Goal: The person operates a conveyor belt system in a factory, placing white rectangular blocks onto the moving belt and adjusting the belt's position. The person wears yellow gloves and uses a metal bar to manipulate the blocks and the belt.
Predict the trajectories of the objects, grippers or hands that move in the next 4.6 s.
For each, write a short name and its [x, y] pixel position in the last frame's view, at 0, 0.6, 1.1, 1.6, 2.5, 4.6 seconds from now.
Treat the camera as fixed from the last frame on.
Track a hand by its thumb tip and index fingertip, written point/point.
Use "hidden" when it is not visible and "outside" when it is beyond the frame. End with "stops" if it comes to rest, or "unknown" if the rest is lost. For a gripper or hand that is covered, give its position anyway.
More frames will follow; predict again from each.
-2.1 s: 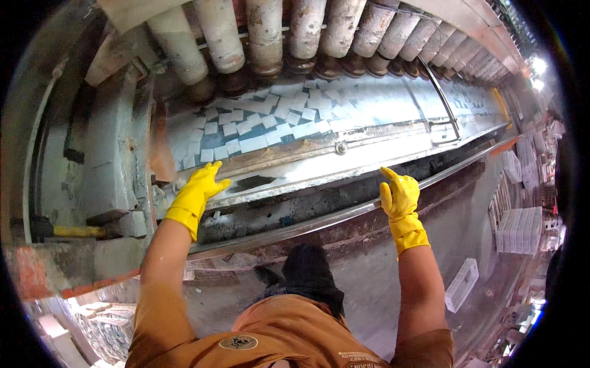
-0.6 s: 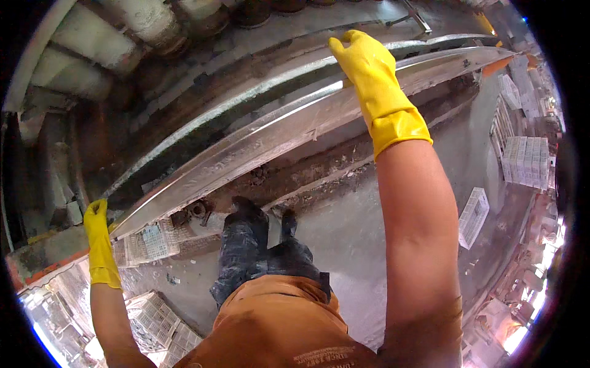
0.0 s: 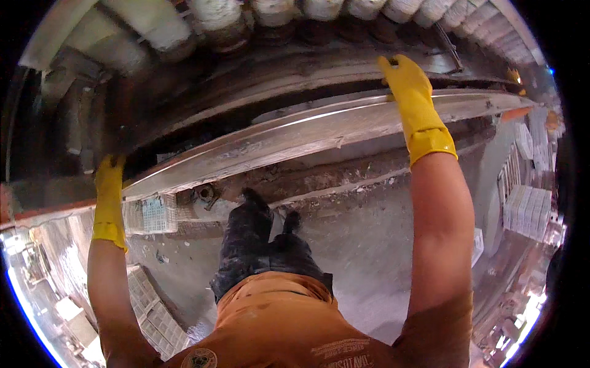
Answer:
left hand: [121, 155]/[114, 155] [129, 120]/[123, 114] [141, 81]/[138, 80] [143, 69]/[140, 68] unknown
right hand: [381, 58]/[391, 62] [366, 77]/[372, 69] [399, 92]/[394, 90] [416, 116]/[411, 112] [399, 113]/[401, 112] [368, 61]/[369, 62]

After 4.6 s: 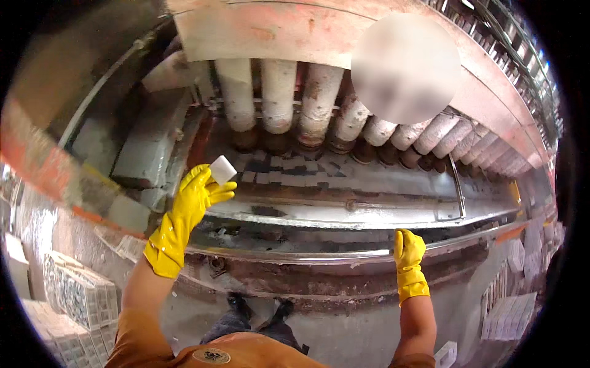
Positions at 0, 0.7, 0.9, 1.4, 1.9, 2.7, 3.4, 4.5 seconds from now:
small white square tile: [222, 170] [140, 258] hidden hidden hidden hidden hidden hidden
left hand: [201, 168]/[210, 164] [141, 282]/[142, 276] [172, 283]/[166, 270] [220, 222]/[210, 199] [221, 235]/[211, 220] [234, 202]/[232, 180] [255, 212]/[248, 188] [196, 247]/[186, 242]
right hand: [398, 233]/[399, 230] [397, 207]/[400, 206] [395, 202]/[398, 204] [390, 192]/[395, 195] [391, 202]/[395, 200] [399, 240]/[403, 232] [397, 260]/[402, 251] [392, 266]/[396, 261]

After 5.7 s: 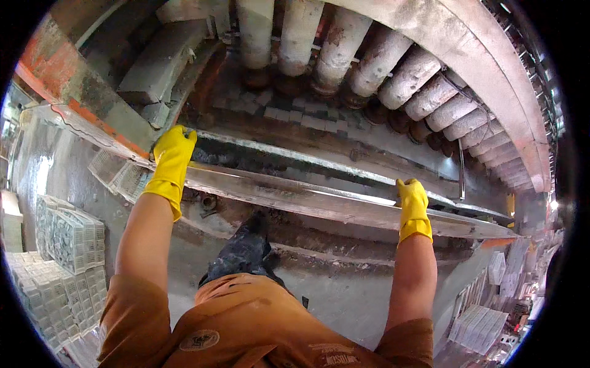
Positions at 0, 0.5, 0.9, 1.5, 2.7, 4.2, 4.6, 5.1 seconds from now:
left hand: [193, 133]/[181, 131] [194, 126]/[183, 126] [200, 114]/[186, 115] [212, 100]/[200, 101] [209, 107]/[198, 110] [205, 121]/[202, 121] stops
right hand: [399, 180]/[405, 187] [400, 172]/[408, 178] [400, 160]/[408, 166] [402, 149]/[408, 149] [401, 159]/[407, 161] [341, 157]/[341, 139] [377, 159]/[363, 173] [399, 171]/[394, 186]

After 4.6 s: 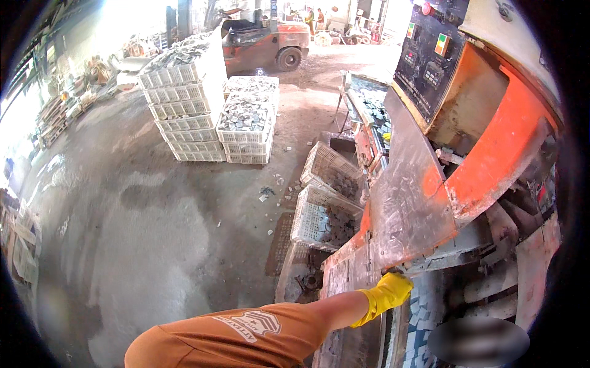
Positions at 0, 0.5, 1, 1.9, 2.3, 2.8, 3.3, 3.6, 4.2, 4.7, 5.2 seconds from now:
left hand: [404, 294]/[404, 290] [405, 293]/[401, 289] [406, 308]/[404, 307] [414, 286]/[410, 275] [419, 286]/[416, 274] [406, 290]/[403, 285] [405, 299]/[402, 290] [403, 300]/[400, 292] stops

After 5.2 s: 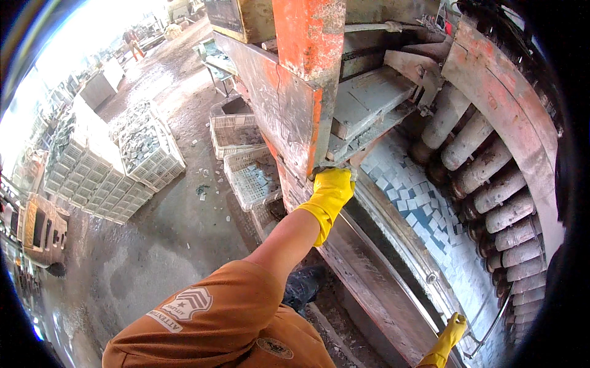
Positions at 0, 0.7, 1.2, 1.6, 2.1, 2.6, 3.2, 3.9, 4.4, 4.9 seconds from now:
left hand: [354, 181]/[347, 178] [341, 177]/[331, 169] [340, 173]/[330, 165] [344, 174]/[334, 168] [356, 172]/[346, 168] [357, 167]/[350, 167] [358, 168]/[351, 166] [352, 175]/[344, 173] [351, 178]/[342, 175] [350, 182]/[342, 179]
right hand: [457, 312]/[457, 316] [453, 311]/[456, 314] [455, 307]/[458, 310] [456, 306]/[459, 309] [462, 305]/[463, 307] [463, 303]/[467, 302] [466, 299]/[469, 300] [460, 307]/[464, 308] [456, 312]/[459, 314] [451, 315]/[455, 320]

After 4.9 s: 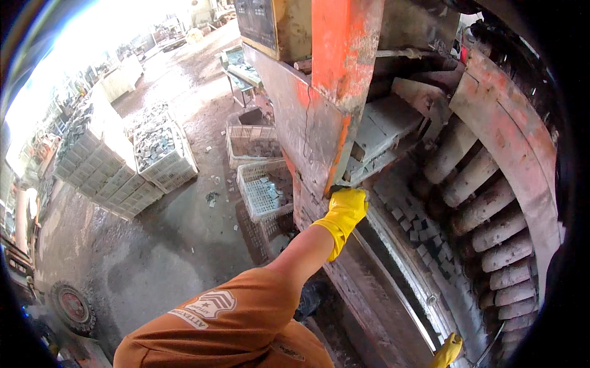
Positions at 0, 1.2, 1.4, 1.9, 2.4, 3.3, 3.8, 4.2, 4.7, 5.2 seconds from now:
left hand: [368, 203]/[360, 199] [355, 198]/[348, 188] [356, 197]/[347, 188] [360, 193]/[351, 185] [362, 192]/[353, 184] [369, 187]/[359, 179] [373, 183]/[362, 175] [370, 186]/[360, 178] [366, 189]/[357, 180] [362, 191]/[354, 182]
right hand: [451, 333]/[453, 337] [449, 332]/[453, 336] [451, 331]/[453, 334] [456, 325]/[459, 328] [458, 322]/[461, 325] [465, 312]/[468, 316] [469, 307]/[471, 312] [465, 312]/[467, 317] [461, 318]/[463, 321] [459, 320]/[461, 324]

